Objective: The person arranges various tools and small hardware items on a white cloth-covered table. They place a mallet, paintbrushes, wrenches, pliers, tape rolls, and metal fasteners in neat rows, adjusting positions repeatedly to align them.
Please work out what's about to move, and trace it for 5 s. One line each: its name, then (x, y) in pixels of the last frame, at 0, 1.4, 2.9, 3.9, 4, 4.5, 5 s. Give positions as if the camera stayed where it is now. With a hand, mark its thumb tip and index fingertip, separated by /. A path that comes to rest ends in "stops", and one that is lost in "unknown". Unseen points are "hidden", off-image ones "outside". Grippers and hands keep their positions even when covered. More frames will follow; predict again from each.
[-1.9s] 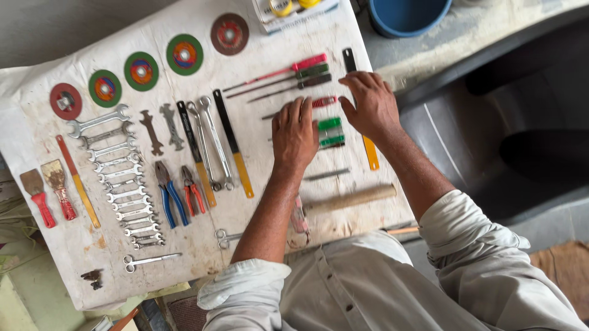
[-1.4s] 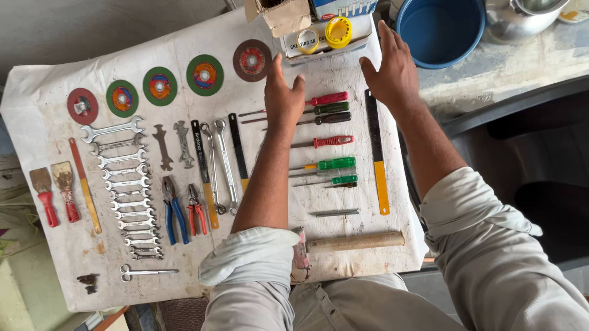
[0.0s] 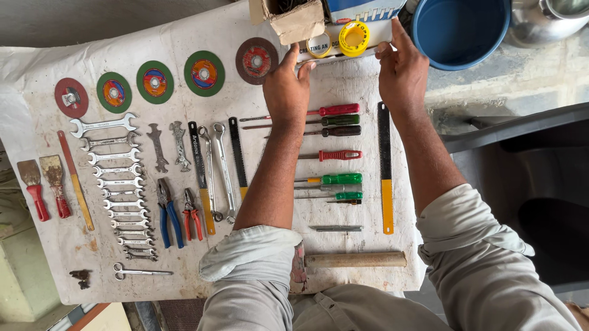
blue-handled pliers: (168, 211) (168, 211) (168, 211) (162, 201) (160, 201) (154, 204) (151, 208)
small red-handled pliers: (190, 214) (190, 214) (190, 214) (186, 205) (187, 204) (181, 204) (173, 208)
left hand: (314, 65)/(295, 46) (222, 197)/(217, 189) (204, 205)/(203, 196) (177, 231)/(171, 224) (176, 231)/(169, 222) (180, 226)/(178, 226) (170, 236)/(162, 228)
right hand: (385, 45)/(397, 19) (275, 182)/(273, 178) (228, 188)/(229, 177) (193, 215)/(191, 200) (193, 214)/(192, 200) (188, 213)/(188, 199) (182, 221)/(178, 203)

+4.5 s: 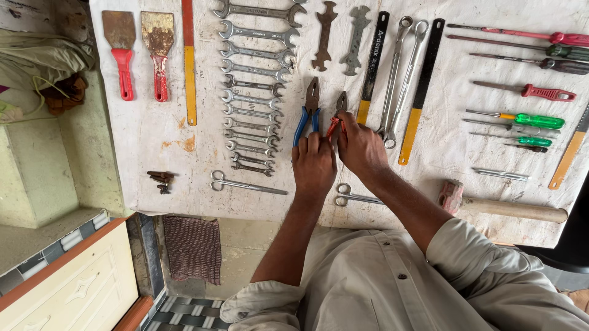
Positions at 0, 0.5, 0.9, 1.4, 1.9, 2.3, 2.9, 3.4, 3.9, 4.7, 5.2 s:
steel scissors: (247, 186) (247, 186) (247, 186) (247, 186) (248, 185) (247, 190) (246, 194) (239, 198) stops
long steel scissors: (367, 199) (367, 199) (367, 199) (367, 199) (367, 199) (367, 199) (367, 199) (355, 193) stops
left hand: (330, 144)/(325, 144) (314, 154)/(307, 143) (316, 158)/(310, 151) (292, 196)/(287, 184) (227, 203)/(225, 186) (228, 196)/(229, 186) (235, 197)/(235, 184) (328, 203)/(340, 186) (331, 201)/(332, 188) (320, 202)/(325, 190) (318, 199)/(322, 186)
right hand: (340, 131)/(343, 115) (338, 138)/(341, 115) (340, 150)/(342, 138) (317, 186)/(322, 175) (279, 204)/(280, 193) (278, 199)/(279, 194) (287, 201)/(286, 193) (370, 209)/(371, 201) (368, 201)/(366, 198) (367, 204)/(368, 205) (366, 202)/(366, 199)

